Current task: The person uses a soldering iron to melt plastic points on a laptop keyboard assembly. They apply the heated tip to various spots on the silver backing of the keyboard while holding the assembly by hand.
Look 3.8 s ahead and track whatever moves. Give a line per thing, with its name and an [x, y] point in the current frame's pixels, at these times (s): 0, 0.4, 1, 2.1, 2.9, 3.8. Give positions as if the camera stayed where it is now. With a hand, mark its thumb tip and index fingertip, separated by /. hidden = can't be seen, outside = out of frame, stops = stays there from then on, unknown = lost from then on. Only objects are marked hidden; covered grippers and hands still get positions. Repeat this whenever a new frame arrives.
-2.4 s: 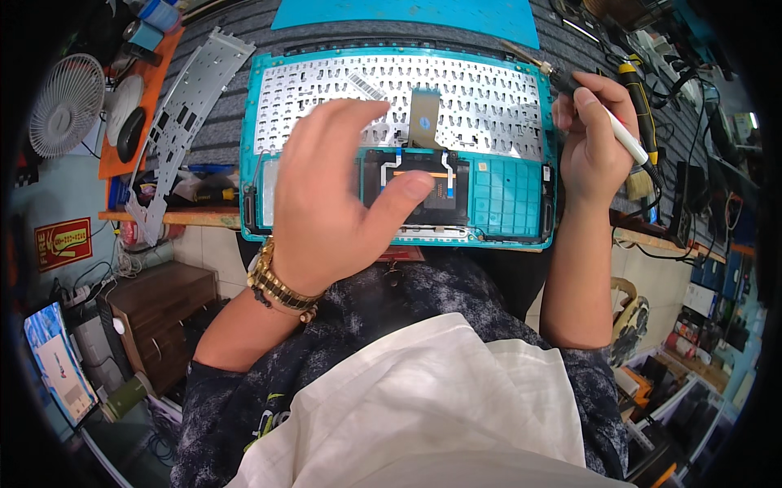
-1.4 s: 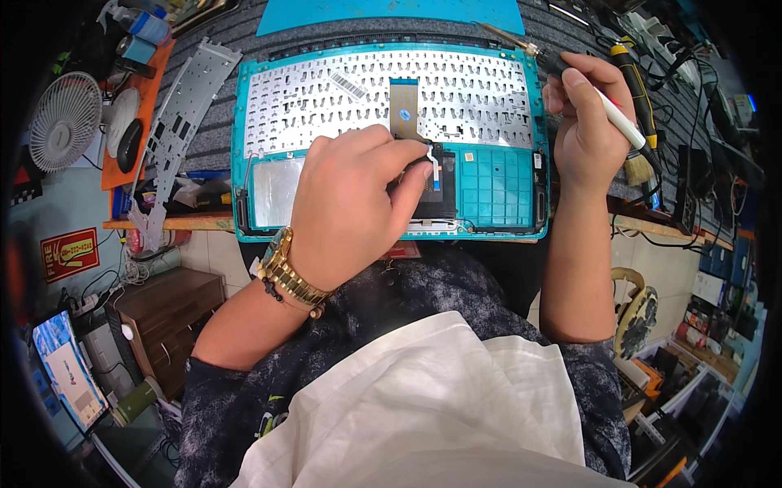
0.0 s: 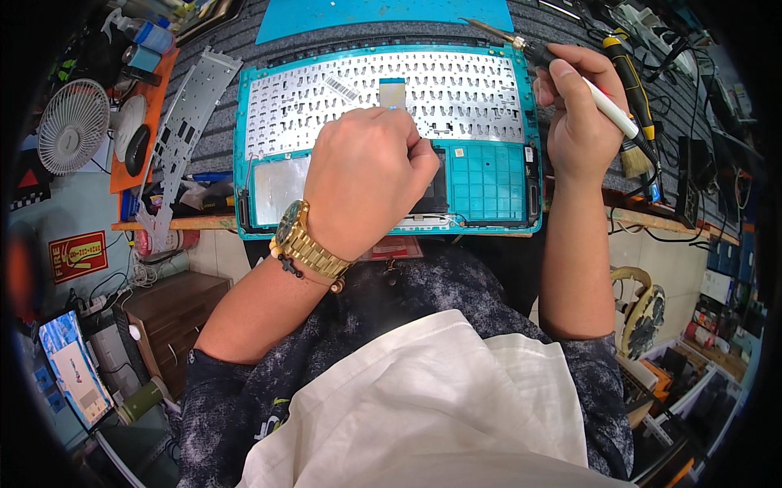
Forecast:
soldering iron with white and black handle: hidden [561, 70] hidden [561, 70] [559, 74] outside
left hand: [419, 146]/[403, 152] [419, 146]/[405, 152] [419, 146]/[404, 151] [357, 90]/[367, 82] [397, 157]/[380, 128] [398, 169]/[383, 134]

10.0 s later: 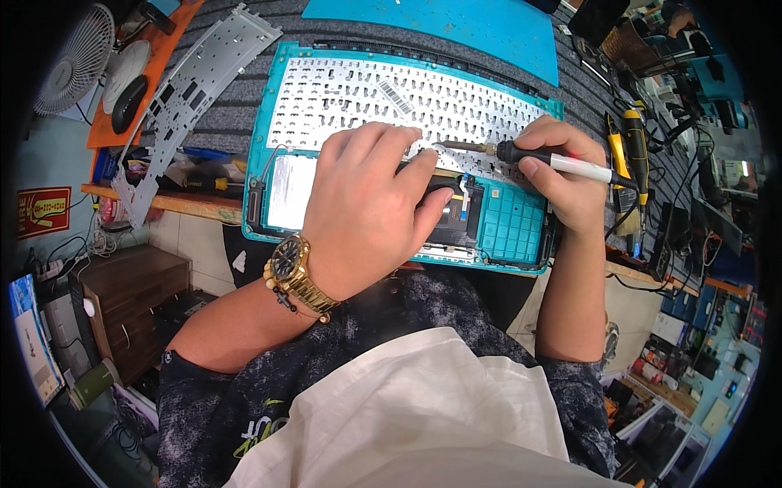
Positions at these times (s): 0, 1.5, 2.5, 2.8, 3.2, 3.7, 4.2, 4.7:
soldering iron with white and black handle: [528, 155] hidden [576, 134] [587, 130] [582, 127] [591, 125] stops

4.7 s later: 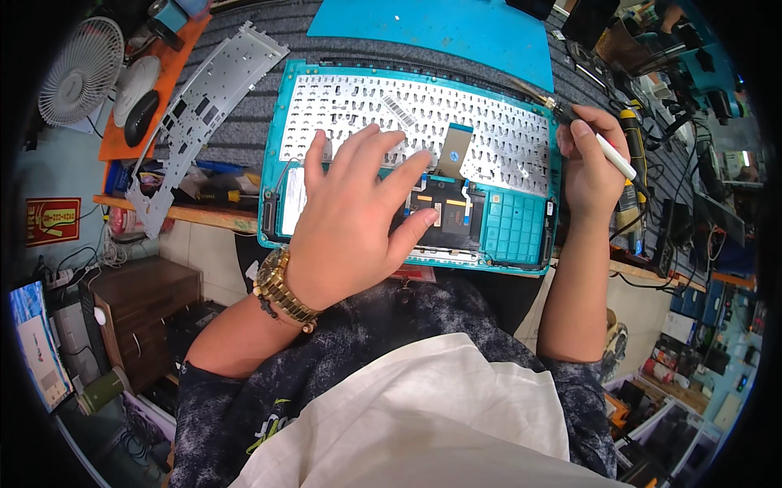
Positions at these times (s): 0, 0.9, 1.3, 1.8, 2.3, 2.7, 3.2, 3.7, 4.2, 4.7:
soldering iron with white and black handle: [582, 126] [587, 123] [586, 123] [586, 123] [589, 124] [593, 125] [596, 125] stops
left hand: [423, 215]/[423, 164] [395, 226]/[395, 172] [403, 231]/[403, 176] [409, 233]/[411, 175] [413, 236]/[415, 176] [413, 231]/[415, 176] [412, 219]/[405, 166] [416, 257]/[407, 178] [313, 230]/[301, 182] [271, 183]/[271, 151]
right hand: [577, 125]/[576, 109] [585, 121]/[582, 107] [582, 120]/[580, 107] [582, 121]/[580, 108] [586, 122]/[584, 108] [589, 123]/[587, 109] [594, 123]/[591, 109] [596, 120]/[595, 108] stops

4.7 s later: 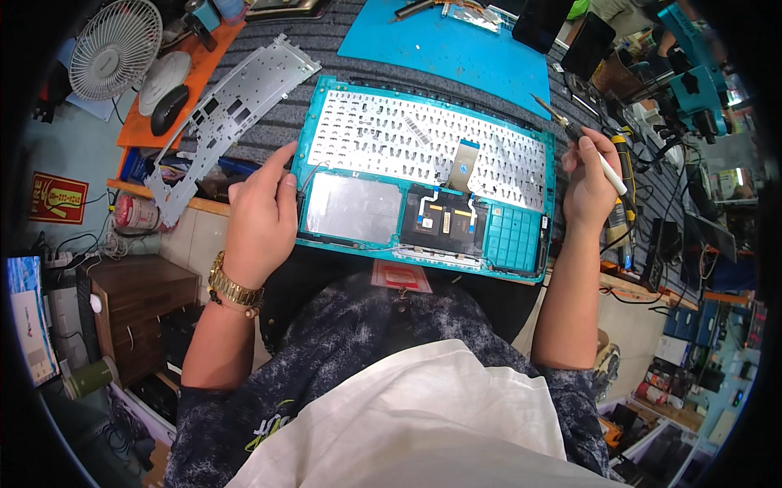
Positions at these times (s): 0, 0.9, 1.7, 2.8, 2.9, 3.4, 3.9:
soldering iron with white and black handle: [585, 143] [572, 75] [536, 78] [538, 88] [533, 88] stops
left hand: [294, 182]/[297, 155] [317, 152]/[325, 129] [392, 182]/[406, 123] unknown
right hand: [585, 140]/[585, 131] [570, 68]/[566, 60] [534, 75]/[530, 67] [532, 88]/[531, 79] [528, 89]/[527, 79] stops

